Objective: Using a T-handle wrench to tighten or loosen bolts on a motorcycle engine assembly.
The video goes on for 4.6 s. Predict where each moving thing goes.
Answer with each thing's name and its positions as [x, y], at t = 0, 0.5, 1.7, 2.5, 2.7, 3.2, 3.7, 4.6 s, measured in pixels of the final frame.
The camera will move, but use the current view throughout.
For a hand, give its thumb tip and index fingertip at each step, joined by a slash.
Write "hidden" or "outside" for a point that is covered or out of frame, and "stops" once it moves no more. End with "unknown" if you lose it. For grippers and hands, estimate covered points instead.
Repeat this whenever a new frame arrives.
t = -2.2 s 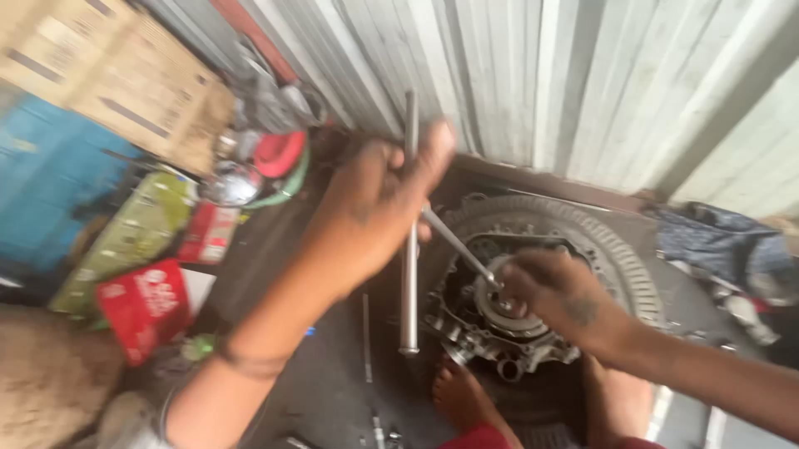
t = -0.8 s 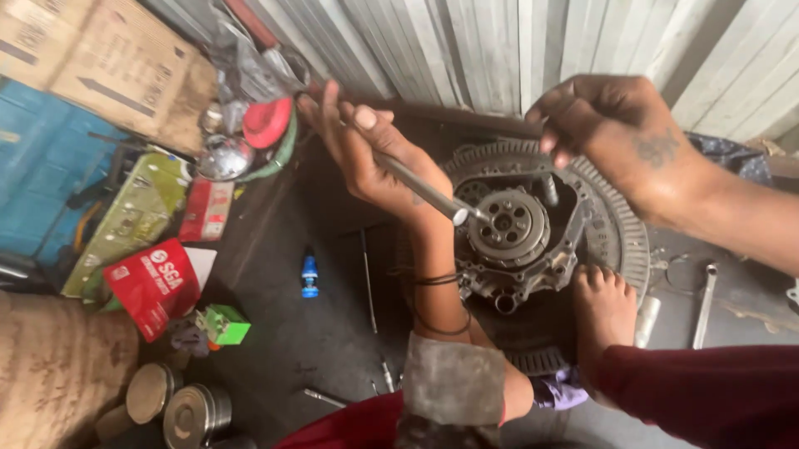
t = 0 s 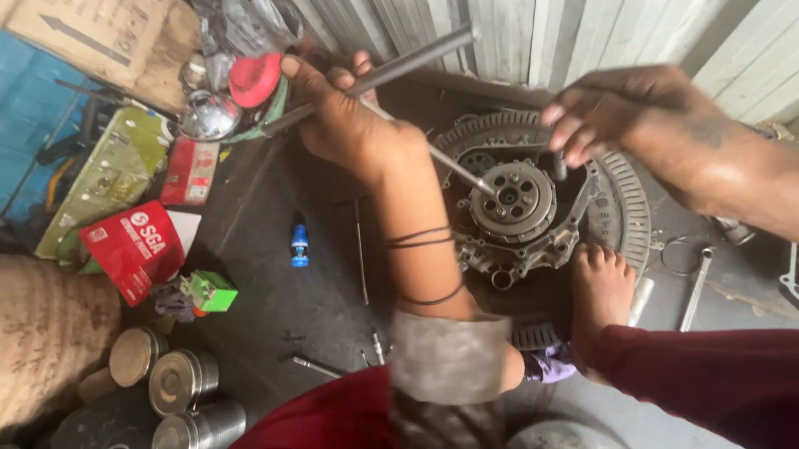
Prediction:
large steel T-handle socket wrench: [368, 102] [470, 120] [415, 59] [436, 57] [395, 55] [389, 58] [393, 51] [406, 67]
left hand: [284, 66]/[308, 49] [559, 77]/[558, 64] [303, 53]/[346, 55] outside outside [392, 32]/[377, 34] [413, 37]/[357, 4] outside/[379, 50]
right hand: [580, 118]/[557, 128] [569, 129]/[555, 145] [632, 82]/[618, 113] [636, 147]/[606, 161] [626, 186]/[599, 190] [566, 214]/[553, 218] [582, 201]/[564, 193] [575, 192]/[561, 196]

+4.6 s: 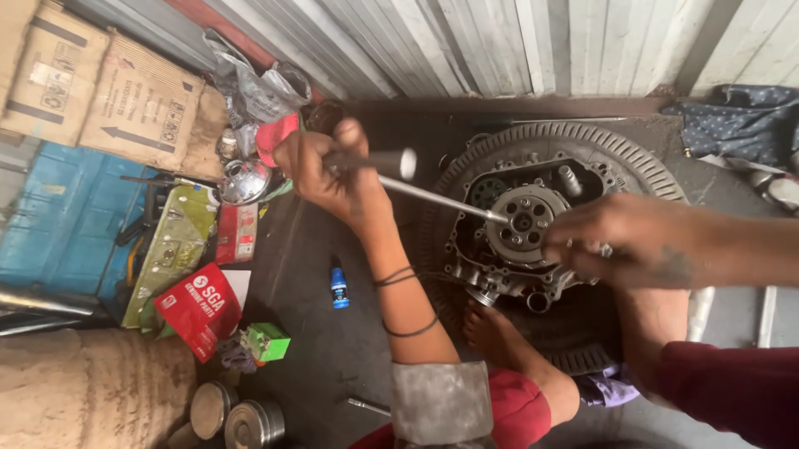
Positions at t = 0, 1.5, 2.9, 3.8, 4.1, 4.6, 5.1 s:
large steel T-handle socket wrench: [368, 172] [377, 144] [388, 154] [367, 148] [377, 166] [354, 155] [385, 129]
left hand: [352, 119]/[343, 159] [367, 138]/[405, 152] [450, 151]/[440, 158] [449, 140]/[440, 170] [441, 145]/[442, 147] [388, 160]/[378, 203] [461, 143]/[453, 154]
right hand: [559, 260]/[548, 262] [314, 138]/[314, 121] [336, 150]/[328, 140] [392, 172]/[355, 198] [359, 237]/[332, 252] [311, 257]/[307, 251] [311, 213]/[309, 206]

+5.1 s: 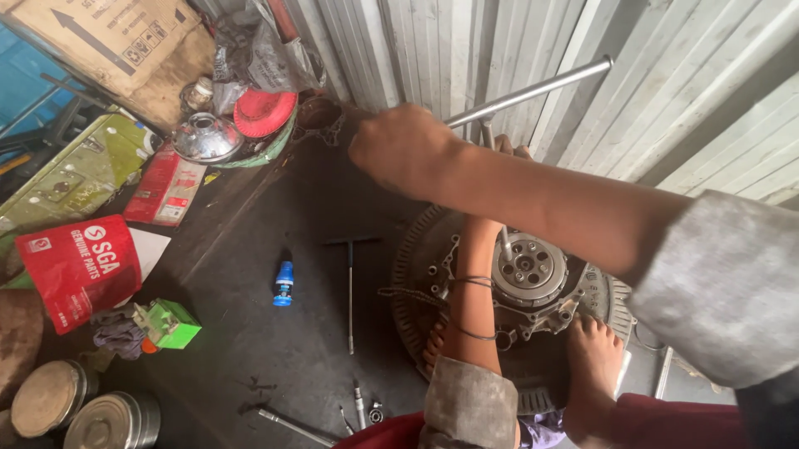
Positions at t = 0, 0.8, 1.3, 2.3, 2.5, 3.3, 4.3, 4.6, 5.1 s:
large steel T-handle socket wrench: [484, 118] [495, 164] [501, 172] [478, 128] [457, 160] [477, 136] [484, 161] [471, 176] [493, 153]
left hand: [524, 158]/[511, 166] [528, 175]/[509, 196] [530, 184]/[533, 159] [469, 144]/[492, 145] [484, 178]/[491, 183] [453, 154]/[426, 127] [426, 118]/[462, 108] [488, 188]/[410, 151] [417, 130]/[457, 116]
right hand: [391, 167]/[388, 159] [498, 54]/[484, 38] [540, 126]/[523, 128] [558, 94]/[461, 124] [512, 105]/[426, 159] [468, 138]/[490, 142] [503, 177]/[464, 159] [438, 177]/[454, 173] [483, 173]/[492, 160]

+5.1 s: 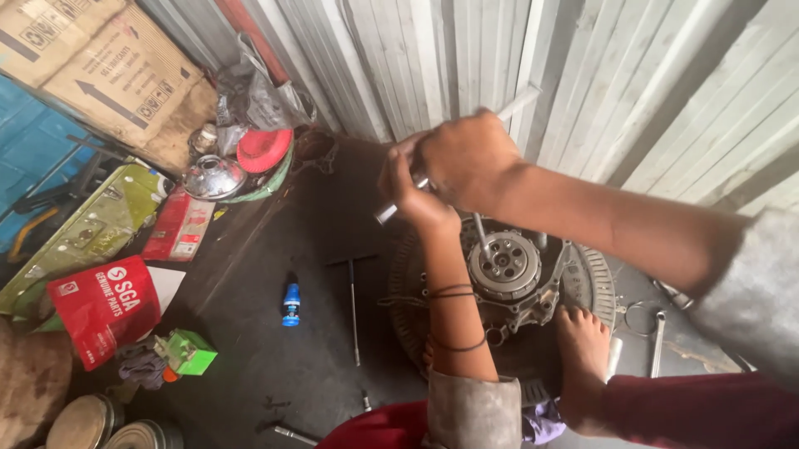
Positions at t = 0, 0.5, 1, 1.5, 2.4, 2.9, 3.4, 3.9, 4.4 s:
large steel T-handle socket wrench: [462, 166] [472, 168] [460, 174] [438, 161] [426, 171] [427, 175] [434, 182] [429, 149] [428, 141]
left hand: [388, 152]/[425, 135] [426, 95]/[446, 113] [394, 205]/[364, 194] [398, 147]/[408, 116] [398, 136]/[421, 138] [370, 156]/[397, 136] [506, 182]/[396, 134] [373, 144]/[388, 121] [383, 137]/[402, 113]
right hand: [454, 186]/[462, 173] [488, 167]/[481, 127] [431, 186]/[454, 170] [422, 154]/[434, 152] [487, 107]/[409, 132] [433, 172]/[417, 173] [427, 157]/[449, 161] [407, 173]/[430, 160] [456, 130]/[434, 116]

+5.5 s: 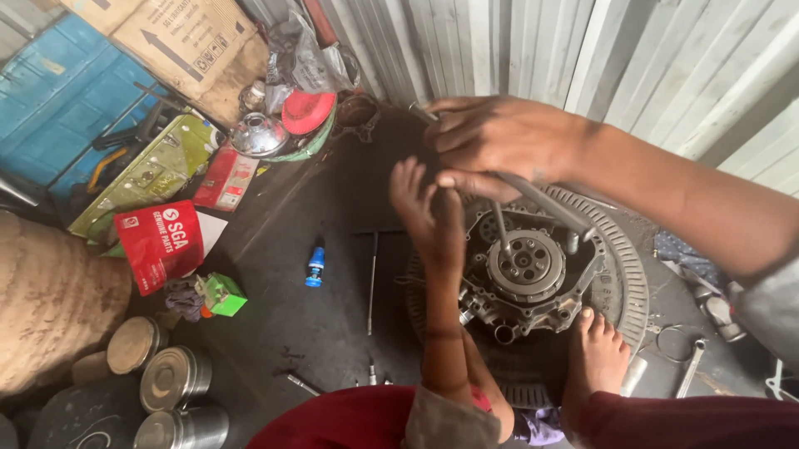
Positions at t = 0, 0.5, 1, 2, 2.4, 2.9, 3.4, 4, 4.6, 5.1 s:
large steel T-handle socket wrench: [493, 172] [471, 165] [475, 156] [459, 132] [458, 131] [494, 131] [486, 139] [499, 127] [491, 131] [490, 152]
left hand: [448, 198]/[406, 163] [489, 127]/[446, 99] [419, 114]/[455, 105] [429, 95]/[440, 107] [426, 86]/[445, 89] [443, 83]/[471, 71] [475, 95]/[462, 77] [565, 163]/[450, 121] [518, 98]/[475, 88] [485, 110]/[466, 95]
right hand: [440, 169]/[474, 173] [456, 131]/[469, 132] [463, 168]/[495, 157] [499, 168]/[528, 144] [507, 115]/[517, 109] [498, 124]/[444, 106] [464, 121]/[444, 83] [489, 128]/[501, 123] [474, 143]/[473, 130] [468, 144]/[481, 132]

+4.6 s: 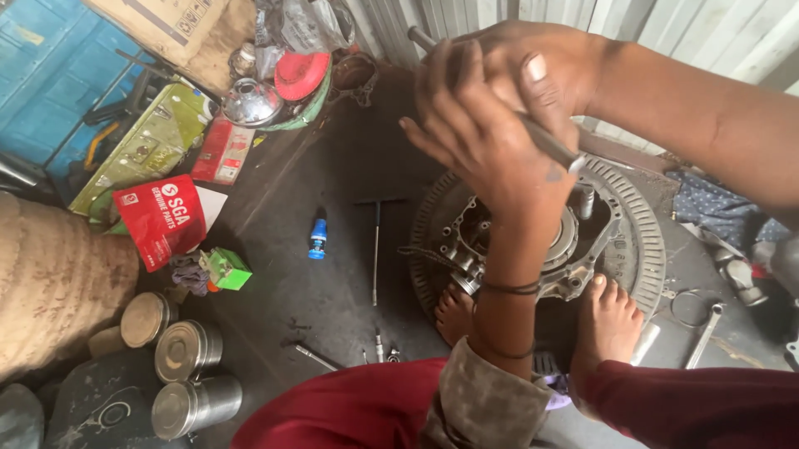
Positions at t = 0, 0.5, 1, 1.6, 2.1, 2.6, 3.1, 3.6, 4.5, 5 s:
large steel T-handle socket wrench: [499, 106] [498, 134] [509, 88] [531, 71] [516, 101] [510, 105] [489, 143] [487, 134] [489, 141] [703, 200]
left hand: [535, 63]/[476, 51] [489, 82]/[465, 60] [431, 77]/[448, 49] [538, 134]/[553, 124] [525, 188]/[535, 191] [522, 185]/[531, 183] [511, 192]/[515, 188] [515, 192]/[521, 191] [533, 31]/[575, 6] [606, 221]/[613, 195]
right hand: [478, 121]/[477, 103] [470, 121]/[487, 105] [494, 87]/[501, 69] [528, 85]/[529, 60] [499, 116]/[503, 86] [518, 108]/[488, 87] [496, 137]/[427, 115] [519, 115]/[463, 104] [488, 242]/[503, 218] [477, 121]/[519, 95]

